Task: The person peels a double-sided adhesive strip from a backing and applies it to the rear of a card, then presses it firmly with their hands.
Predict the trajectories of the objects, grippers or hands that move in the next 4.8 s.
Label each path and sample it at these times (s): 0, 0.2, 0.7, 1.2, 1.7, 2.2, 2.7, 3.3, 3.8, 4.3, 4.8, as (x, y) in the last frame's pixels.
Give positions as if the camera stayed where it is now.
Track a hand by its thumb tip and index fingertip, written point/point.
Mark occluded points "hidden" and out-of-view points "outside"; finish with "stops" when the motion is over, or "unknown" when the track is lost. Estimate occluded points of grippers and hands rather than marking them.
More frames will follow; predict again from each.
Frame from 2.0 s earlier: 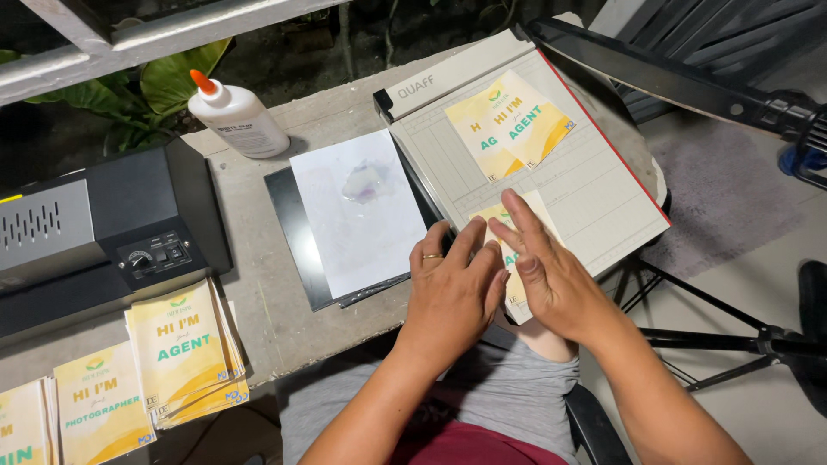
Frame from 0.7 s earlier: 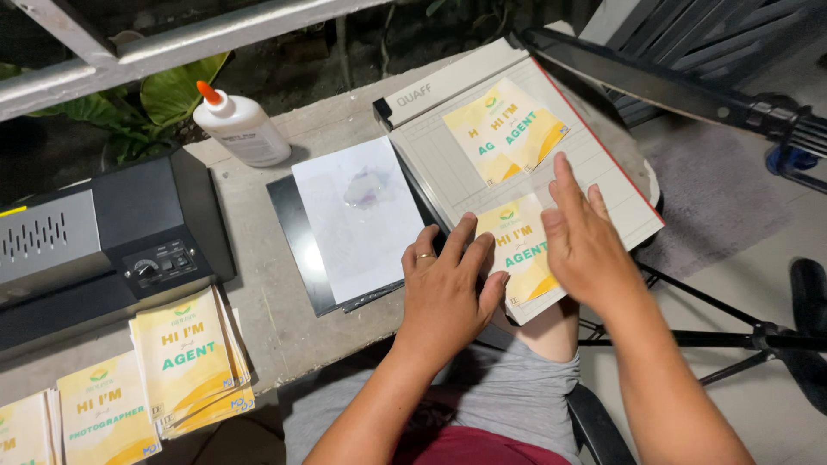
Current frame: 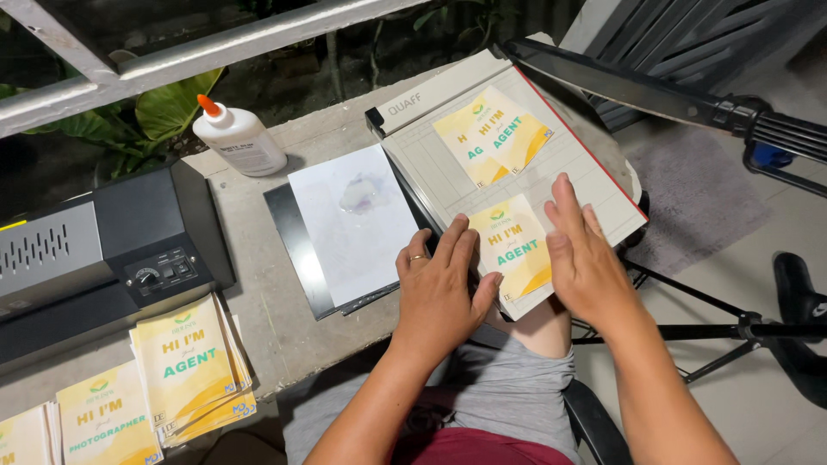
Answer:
yellow AGENT card: (513, 249) (514, 247) (515, 247) (513, 245) (517, 243) (517, 244) (518, 242) (518, 247) (519, 246) (521, 245) (535, 257)
left hand: (495, 277)/(472, 236) (500, 282)/(471, 237) (499, 281)/(472, 235) (496, 281)/(480, 229) (507, 292)/(486, 235) (510, 295)/(470, 225) (507, 300)/(469, 227) (509, 301)/(466, 230) (511, 300)/(469, 227) (518, 298)/(514, 249) (534, 318)/(532, 310)
right hand: (553, 234)/(558, 179) (508, 284)/(500, 224) (578, 232)/(572, 180) (574, 307)/(570, 231) (553, 337)/(537, 269) (609, 276)/(618, 219) (512, 276)/(503, 211) (505, 228)/(501, 172) (582, 249)/(577, 203) (600, 283)/(611, 241) (626, 279)/(638, 245)

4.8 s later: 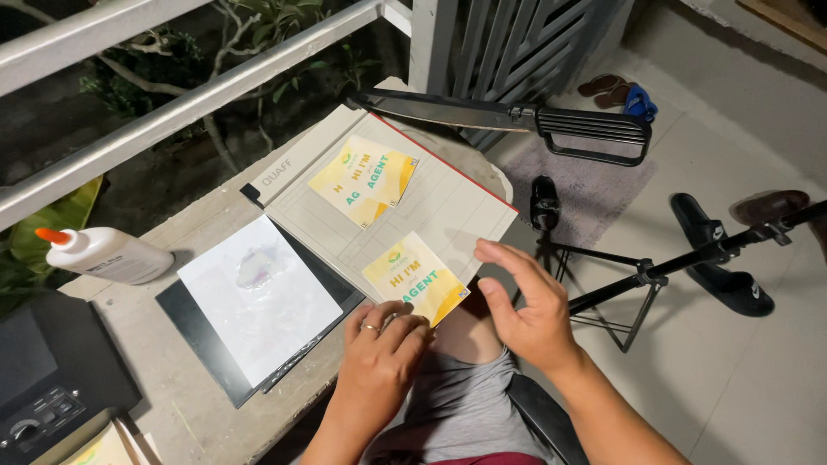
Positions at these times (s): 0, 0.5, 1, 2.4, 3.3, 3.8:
yellow AGENT card: (415, 280) (433, 273) (412, 281) (402, 273) stops
left hand: (429, 337)/(427, 329) (373, 248)/(375, 255) (409, 304)/(401, 282) (404, 287)/(386, 267) (406, 292)/(391, 257) (401, 294)/(391, 258)
right hand: (487, 278)/(485, 246) (501, 263)/(499, 232) (448, 330)/(430, 268) (444, 259)/(422, 217) (467, 282)/(456, 237) (504, 249)/(511, 209)

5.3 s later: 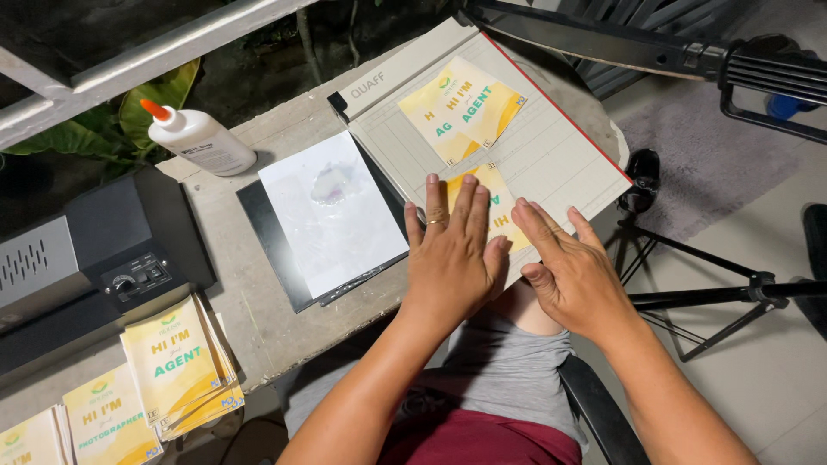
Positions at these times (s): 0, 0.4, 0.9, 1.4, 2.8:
yellow AGENT card: (486, 216) (480, 216) (487, 226) (495, 243) (378, 378)
left hand: (504, 242)/(479, 192) (451, 235)/(425, 192) (509, 315)/(473, 231) (460, 270)/(473, 255) (312, 451)/(326, 452)
right hand: (518, 275)/(516, 203) (518, 272)/(516, 203) (521, 267)/(517, 201) (568, 257)/(570, 198) (409, 422)/(400, 366)

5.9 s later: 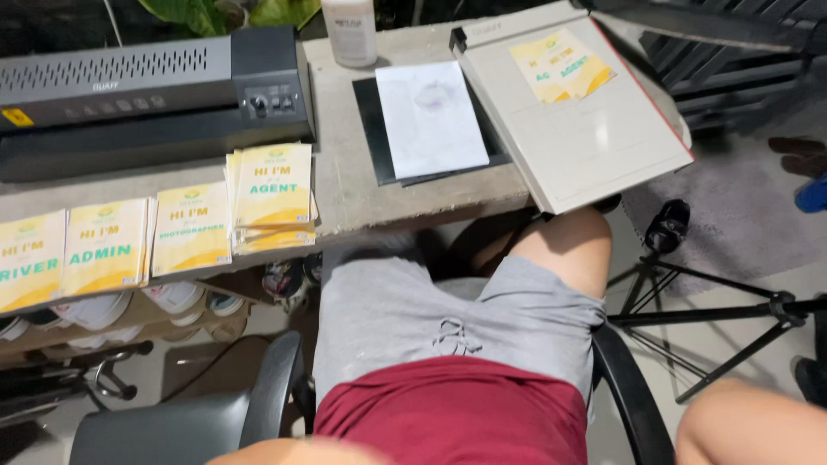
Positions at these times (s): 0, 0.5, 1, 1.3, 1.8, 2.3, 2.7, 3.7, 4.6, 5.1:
yellow folded AGENT card: (575, 63) (575, 63) (588, 67) (580, 71) (569, 73) (515, 160) (484, 187) (474, 186) (495, 196) (485, 181)

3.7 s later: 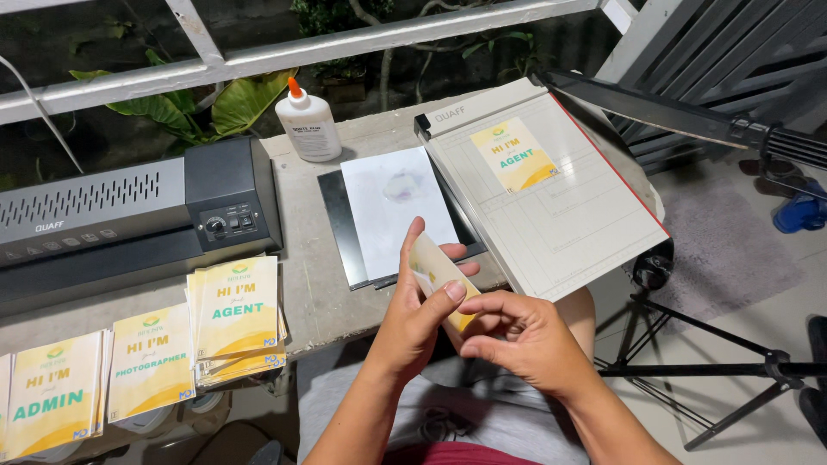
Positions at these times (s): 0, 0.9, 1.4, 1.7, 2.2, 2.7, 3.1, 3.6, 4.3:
yellow folded AGENT card: (443, 287) (468, 287) (455, 272) (482, 268) (475, 295) (484, 305) (487, 314) (456, 314) (487, 317)
left hand: (458, 286)/(420, 221) (434, 273)/(432, 268) (347, 266)/(422, 263) (383, 270)/(448, 275) (437, 285)/(439, 277) (478, 315)/(476, 304) (485, 325)/(476, 323) (437, 314)/(437, 311) (482, 323)/(474, 319)
right hand: (463, 352)/(460, 311) (536, 271)/(548, 227) (509, 271)/(523, 234) (505, 273)/(520, 236) (488, 297)/(500, 254) (490, 314)/(481, 281) (496, 315)/(483, 285) (574, 289)/(571, 241) (496, 314)/(494, 279)

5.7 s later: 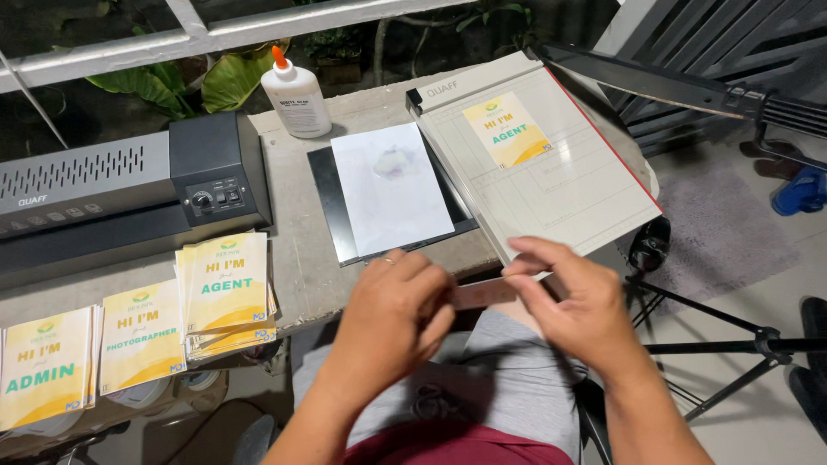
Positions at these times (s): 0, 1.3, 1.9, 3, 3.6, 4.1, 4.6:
yellow folded AGENT card: (476, 294) (433, 304) (431, 291) (450, 282) (467, 288) (485, 301) (463, 295)
left hand: (448, 305)/(446, 296) (399, 293)/(406, 293) (392, 283)/(370, 302) (469, 324)/(449, 222) (476, 330)/(454, 223) (512, 370)/(461, 230) (491, 341)/(444, 231)
right hand: (511, 279)/(513, 245) (488, 292)/(496, 228) (479, 292)/(480, 250) (475, 279)/(474, 233) (479, 290)/(483, 238) (502, 271)/(492, 233) (492, 275)/(482, 233)

